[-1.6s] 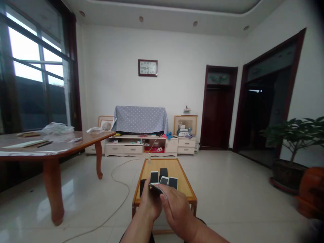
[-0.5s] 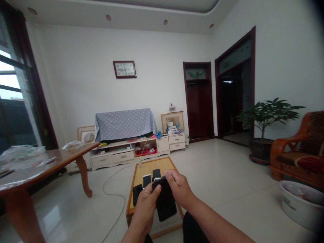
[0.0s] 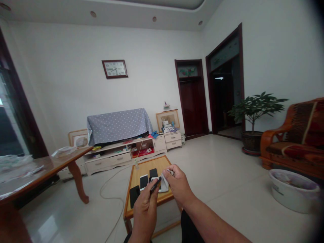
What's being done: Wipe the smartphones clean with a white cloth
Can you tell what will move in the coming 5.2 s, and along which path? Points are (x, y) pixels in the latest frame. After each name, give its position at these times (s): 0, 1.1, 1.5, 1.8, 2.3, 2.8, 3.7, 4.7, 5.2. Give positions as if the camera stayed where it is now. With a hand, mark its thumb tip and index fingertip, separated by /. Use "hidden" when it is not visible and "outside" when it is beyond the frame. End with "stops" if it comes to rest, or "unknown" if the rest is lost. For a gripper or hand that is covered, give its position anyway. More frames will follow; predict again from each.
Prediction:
black smartphone: (155, 187) (150, 195) (150, 201) (150, 204) (147, 208) (137, 204) (145, 208) (150, 209) (150, 213)
white cloth: (166, 181) (154, 193) (166, 181) (157, 180) (153, 192) (152, 219) (151, 191) (148, 205) (147, 204)
left hand: (159, 192)/(157, 181) (153, 197)/(155, 183) (146, 185)/(148, 179) (143, 183)/(148, 179) (141, 183)/(145, 181) (133, 182)/(136, 181) (139, 182)/(142, 183) (139, 183)/(146, 182) (131, 184)/(149, 182)
right hand: (164, 172)/(165, 174) (153, 185)/(154, 187) (164, 173)/(166, 177) (156, 174)/(156, 173) (150, 188)/(155, 187) (147, 212)/(154, 208) (149, 191)/(151, 190) (145, 204)/(156, 171) (144, 208)/(149, 180)

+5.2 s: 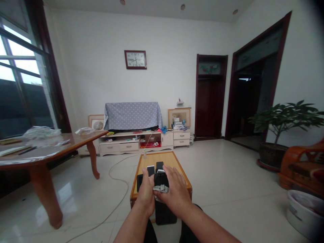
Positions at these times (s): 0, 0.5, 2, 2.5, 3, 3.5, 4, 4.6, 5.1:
black smartphone: (163, 198) (162, 197) (152, 178) (155, 176) (156, 169) (164, 160) (169, 155) stops
white cloth: (161, 190) (165, 185) (174, 180) (162, 176) (160, 167) (164, 157) (167, 152) (165, 153) (164, 154)
left hand: (149, 169)/(164, 171) (155, 171)/(161, 172) (144, 165)/(150, 163) unknown
right hand: (158, 193)/(164, 169) (163, 182)/(167, 171) (171, 177)/(169, 180) (158, 179)/(161, 167) (158, 170)/(161, 160) (162, 157)/(164, 155) (165, 154)/(168, 153) (165, 153)/(167, 152) (164, 150)/(166, 151)

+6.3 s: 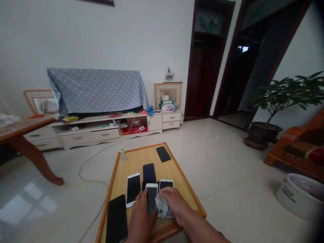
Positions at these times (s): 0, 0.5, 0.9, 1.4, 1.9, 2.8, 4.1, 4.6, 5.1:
white cloth: (163, 207) (164, 207) (165, 208) (164, 207) (158, 189) (153, 193) (140, 221) (145, 206) (134, 208)
white smartphone: (151, 199) (150, 194) (155, 192) (154, 193) (143, 192) (149, 193) (137, 205) (134, 213) (141, 217)
left hand: (151, 212)/(146, 191) (150, 199)/(144, 185) (158, 202)/(153, 189) (157, 197)/(140, 183) (140, 191)/(142, 187) (143, 191)/(149, 186) (117, 194)/(135, 181) (113, 194)/(131, 179) (118, 196)/(140, 182)

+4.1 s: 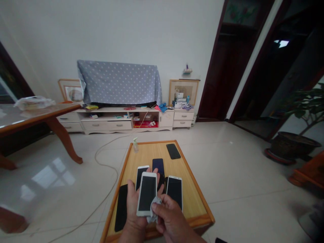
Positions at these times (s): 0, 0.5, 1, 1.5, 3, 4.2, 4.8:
white cloth: (154, 209) (159, 197) (148, 196) (152, 191) hidden hidden hidden
white smartphone: (147, 194) (141, 201) (144, 208) (147, 214) hidden hidden hidden
left hand: (133, 180)/(149, 171) (129, 179)/(145, 169) (133, 182)/(153, 173) (137, 183)/(156, 175) outside unknown
right hand: (153, 203)/(154, 205) (158, 199)/(157, 198) (153, 201)/(148, 200) (156, 200)/(151, 198) unknown

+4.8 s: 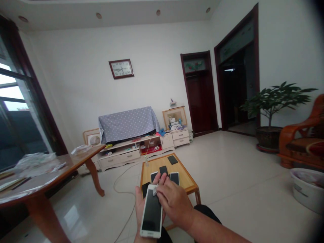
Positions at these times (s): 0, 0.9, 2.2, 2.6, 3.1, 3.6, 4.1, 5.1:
white cloth: (155, 192) (153, 219) (149, 223) (151, 193) (153, 189) (156, 191) stops
white smartphone: (152, 211) (149, 208) (149, 213) (151, 215) (154, 213) (158, 213) stops
left hand: (139, 187)/(159, 175) (137, 190)/(150, 183) (135, 192)/(154, 182) (137, 192)/(157, 180) (140, 189)/(160, 178) (144, 187)/(165, 177) (144, 188)/(164, 177) (145, 188)/(162, 178)
right hand: (159, 196)/(156, 197) (158, 220)/(154, 221) (155, 221)/(152, 224) (156, 195)/(154, 196) (160, 190)/(157, 192) (160, 196)/(156, 195) (157, 198)/(155, 199) (157, 198)/(155, 199)

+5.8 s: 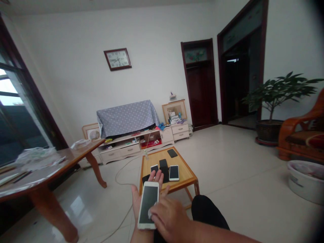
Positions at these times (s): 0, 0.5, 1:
white cloth: (151, 213) (148, 217) (144, 218)
right hand: (154, 214)/(153, 213) (152, 217)/(151, 217) (148, 217)/(147, 217)

